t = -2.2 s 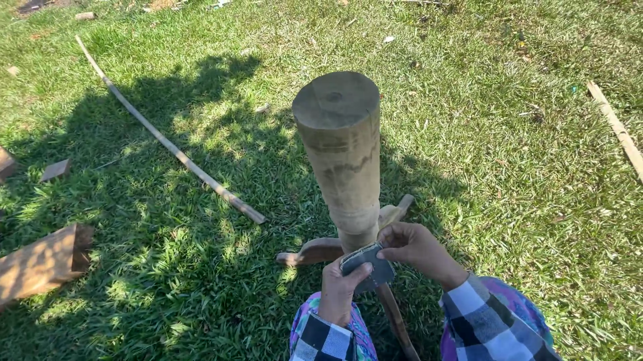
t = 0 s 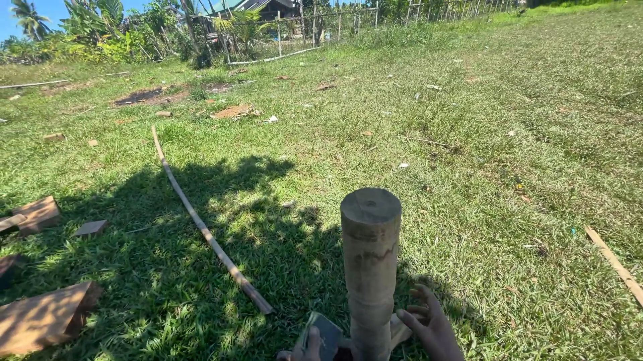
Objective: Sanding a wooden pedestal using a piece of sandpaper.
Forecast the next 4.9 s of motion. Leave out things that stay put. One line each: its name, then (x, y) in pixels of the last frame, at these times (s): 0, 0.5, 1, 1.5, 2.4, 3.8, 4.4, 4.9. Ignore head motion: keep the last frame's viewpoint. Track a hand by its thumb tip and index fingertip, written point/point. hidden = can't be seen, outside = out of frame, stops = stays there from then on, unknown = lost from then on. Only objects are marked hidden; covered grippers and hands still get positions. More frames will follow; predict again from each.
folded dark gray sandpaper: hidden (394, 211) (404, 226) (399, 233) (395, 208) (388, 277) (392, 303) (387, 274)
right hand: (398, 307)/(414, 281) (355, 325)/(382, 283) (357, 329)/(382, 287) (362, 330)/(383, 288) (366, 327)/(388, 286) (376, 327)/(395, 284) stops

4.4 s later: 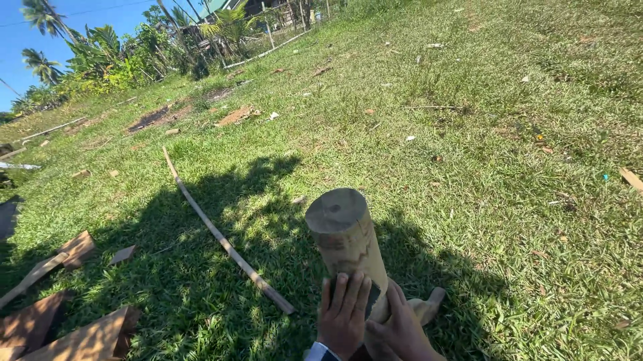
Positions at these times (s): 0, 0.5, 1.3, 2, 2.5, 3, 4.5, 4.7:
folded dark gray sandpaper: (368, 296) (351, 270) (322, 258) hidden hidden hidden hidden hidden
left hand: (361, 300)/(366, 275) (366, 270)/(328, 247) (323, 270)/(323, 246) (301, 214)/(331, 204) (310, 227)/(338, 214) (316, 234)/(341, 218) (295, 225)/(329, 204) (316, 245)/(337, 228)

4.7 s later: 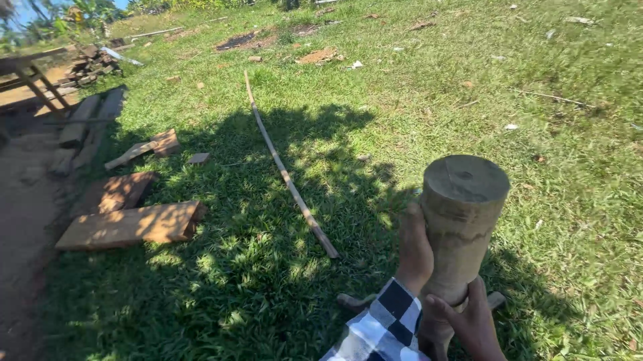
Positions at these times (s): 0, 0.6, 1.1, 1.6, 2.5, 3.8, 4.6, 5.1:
folded dark gray sandpaper: hidden (421, 220) (426, 223) (424, 228) (421, 237) (418, 307) (452, 325) (445, 329)
left hand: (411, 208)/(433, 198) (426, 240)/(432, 222) (431, 241)/(433, 225) (429, 243)/(434, 225) (431, 251)/(423, 226) (413, 301)/(424, 294) (423, 346)/(444, 328) (436, 345)/(440, 329)
right hand: (431, 298)/(458, 271) (446, 295)/(467, 275) (444, 298)/(463, 267) (444, 302)/(461, 263) (444, 300)/(468, 272) (444, 335)/(443, 307) (470, 336)/(450, 328) (464, 338)/(445, 332)

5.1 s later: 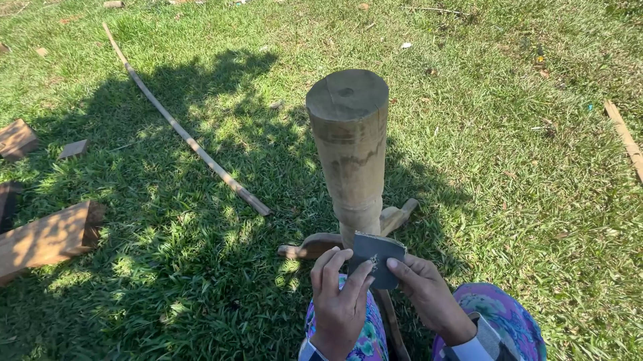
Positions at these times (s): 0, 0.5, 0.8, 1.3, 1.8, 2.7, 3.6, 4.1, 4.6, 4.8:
folded dark gray sandpaper: (376, 261) (375, 274) (379, 272) (383, 270) (387, 269) stops
left hand: (370, 280)/(370, 265) (369, 282)/(366, 275) (370, 285)/(365, 275) (370, 286)/(364, 278) (370, 285)/(363, 284) stops
right hand: (394, 261)/(378, 261) (388, 272)/(375, 272) (392, 274)/(382, 267) (394, 276)/(387, 259) (400, 273)/(394, 256) (401, 273)/(397, 255) (396, 274)/(393, 255) stops

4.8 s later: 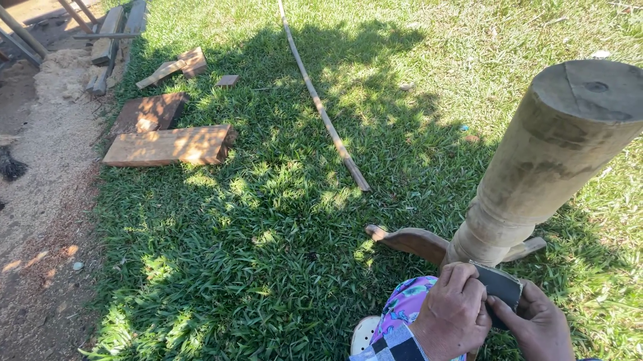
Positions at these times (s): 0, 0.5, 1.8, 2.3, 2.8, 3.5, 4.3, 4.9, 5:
folded dark gray sandpaper: (496, 293) (491, 293) (484, 281) (481, 285) stops
left hand: (481, 308)/(476, 296) (478, 307)/(475, 293) (478, 290)/(479, 283) (473, 294)/(474, 283) (473, 295)/(478, 286) (475, 294)/(473, 286) (458, 278)/(455, 273) (475, 205)/(466, 187) (499, 167)/(489, 151)
right hand: (494, 302)/(496, 282) (490, 302)/(493, 281) (488, 294)/(485, 267) (485, 296)/(482, 271) (489, 295)/(485, 270) (486, 296)/(482, 271) (497, 297)/(492, 272) (497, 297)/(496, 277) (496, 295)/(495, 278)

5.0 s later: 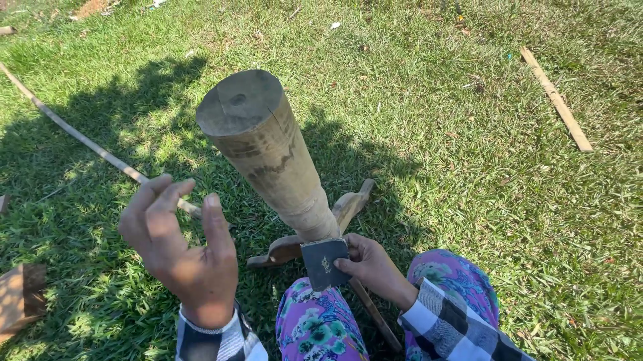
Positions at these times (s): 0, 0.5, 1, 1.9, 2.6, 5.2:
folded dark gray sandpaper: (325, 264) (335, 253) (361, 226) (367, 223) (374, 223) hidden
left hand: (214, 197)/(189, 191) (281, 79)/(245, 43) (282, 89)/(259, 77) (282, 89)/(260, 77) (283, 90)/(262, 76) (284, 55)/(271, 41)
right hand: (336, 264)/(330, 249) (345, 251)/(343, 243) (366, 223)/(366, 215) (375, 215)/(370, 211) (379, 213)/(372, 205) unknown

